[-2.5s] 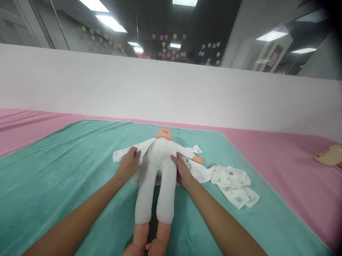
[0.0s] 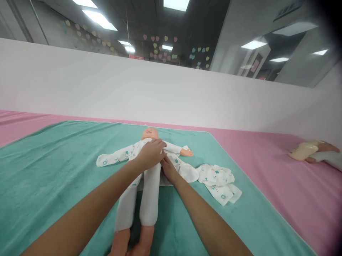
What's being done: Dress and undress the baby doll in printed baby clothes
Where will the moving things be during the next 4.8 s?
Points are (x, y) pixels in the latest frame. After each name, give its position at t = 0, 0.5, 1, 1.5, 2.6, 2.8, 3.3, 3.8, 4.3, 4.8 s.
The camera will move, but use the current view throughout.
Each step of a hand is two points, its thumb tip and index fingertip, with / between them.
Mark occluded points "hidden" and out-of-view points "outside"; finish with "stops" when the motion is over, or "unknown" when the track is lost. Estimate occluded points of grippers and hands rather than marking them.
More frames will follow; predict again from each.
baby doll with white cloth body: (147, 162) (146, 154) (143, 156) (143, 155) (146, 156) (146, 156) (142, 159) (138, 164) (133, 169) (133, 169)
white printed baby shirt: hidden (167, 170) (168, 172) (169, 169) (172, 164) (171, 164) (160, 154) (152, 155) (145, 156) (144, 161)
left hand: (166, 153)/(167, 149) (175, 150)/(179, 147) (176, 151)/(179, 150) (172, 150)/(177, 150) (174, 150)/(174, 148) (174, 151)/(174, 148) unknown

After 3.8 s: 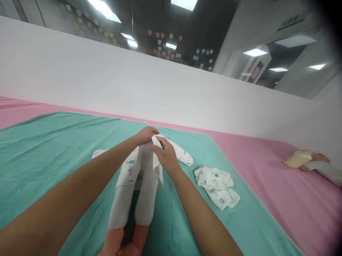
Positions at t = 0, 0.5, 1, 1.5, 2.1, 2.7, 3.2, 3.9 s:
baby doll with white cloth body: (141, 164) (135, 170) stops
white printed baby shirt: (154, 155) (146, 155) (144, 160) (143, 160) (145, 160) (132, 181) stops
white printed baby pants: (217, 186) (217, 186) (217, 186) (217, 186) (210, 186) (214, 201) (169, 249) outside
right hand: (152, 149)/(150, 144) (142, 178)/(131, 172) (178, 164)/(183, 153) (189, 156)/(190, 158) (210, 173)/(208, 172) (230, 177)/(231, 187) (237, 187)/(246, 202) (177, 250)/(166, 250)

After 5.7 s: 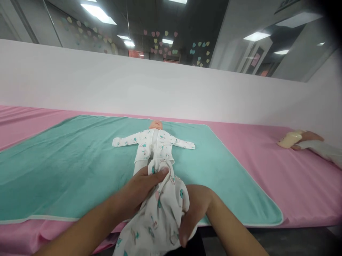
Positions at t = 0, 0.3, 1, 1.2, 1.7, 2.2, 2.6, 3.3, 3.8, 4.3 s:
baby doll with white cloth body: (153, 152) (153, 152) (153, 152) (153, 152) (153, 152) (153, 152) (153, 152) (153, 152) (149, 167) (153, 157)
white printed baby pants: (160, 210) (170, 183) (161, 172) (164, 174) (161, 175) (153, 174) (144, 189) (147, 201) (156, 197) (156, 183)
left hand: (168, 167)/(174, 175) (170, 172)/(175, 161) (164, 142)/(171, 143) (169, 159)/(175, 155) (168, 162)/(174, 165) (162, 161)/(163, 159) (145, 176)/(149, 177) (154, 191)/(160, 178) (158, 198)/(161, 179) (160, 181)/(162, 171)

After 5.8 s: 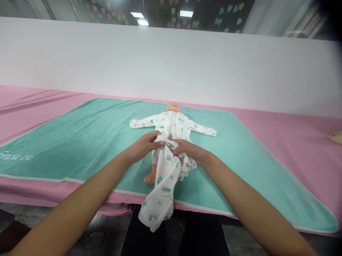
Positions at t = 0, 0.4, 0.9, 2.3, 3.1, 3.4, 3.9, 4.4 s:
white printed baby pants: (168, 171) (167, 169) (166, 170) (163, 161) stops
left hand: (167, 144)/(164, 145) (166, 147)/(164, 150) (165, 157)/(167, 156) (163, 155)/(167, 153) (161, 152)/(167, 148) (158, 151)/(161, 146) (158, 152)/(155, 149) (165, 165)/(163, 153)
right hand: (172, 154)/(166, 150) (169, 156)/(164, 153) (161, 153)/(159, 151) (171, 151)/(164, 144) (165, 161)/(160, 157) (164, 165)/(158, 158) (164, 164)/(156, 155) (164, 152)/(159, 146)

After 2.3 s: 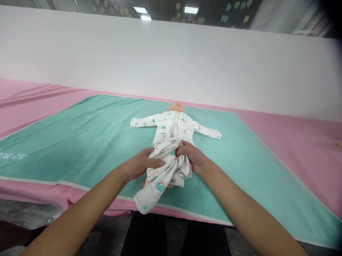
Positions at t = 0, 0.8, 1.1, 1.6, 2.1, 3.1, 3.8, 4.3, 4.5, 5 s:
white printed baby pants: (167, 167) (167, 170) (168, 166) (167, 168) (169, 168) (157, 187) (158, 178) (165, 172) (167, 169) (164, 165)
left hand: (167, 161)/(171, 158) (165, 158)/(171, 152) (162, 156)/(165, 151) (161, 158)/(158, 153) (169, 172)/(167, 158) (144, 180)/(141, 182) (145, 169)/(145, 165) (140, 162)/(145, 157) (149, 151)/(154, 153) (162, 150)/(165, 149)
right hand: (175, 155)/(168, 148) (169, 168)/(164, 163) (168, 173)/(161, 164) (168, 172)/(159, 161) (168, 157)/(162, 150) (153, 181)/(162, 176) (161, 181)/(153, 168) (166, 158)/(167, 157) (174, 149)/(172, 152) (171, 143)/(170, 142)

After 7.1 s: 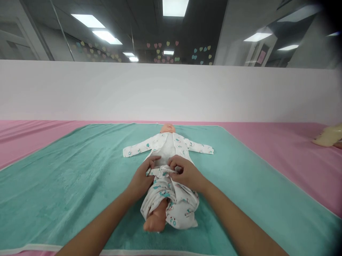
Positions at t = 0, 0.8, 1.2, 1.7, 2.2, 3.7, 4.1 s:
white printed baby pants: (171, 196) (170, 197) (170, 193) (172, 184) (172, 179) (173, 168) (172, 170)
left hand: (153, 175)/(153, 173) (163, 163)/(167, 149) (167, 162)/(159, 146) (162, 157)/(161, 151) (158, 156)/(158, 152) (160, 141)/(158, 144) (159, 146)/(159, 150)
right hand: (173, 175)/(175, 172) (174, 169)/(164, 166) (174, 162)/(180, 149) (182, 156)/(182, 150) (187, 155)/(185, 151) (183, 141)/(184, 146) (182, 144)/(181, 140)

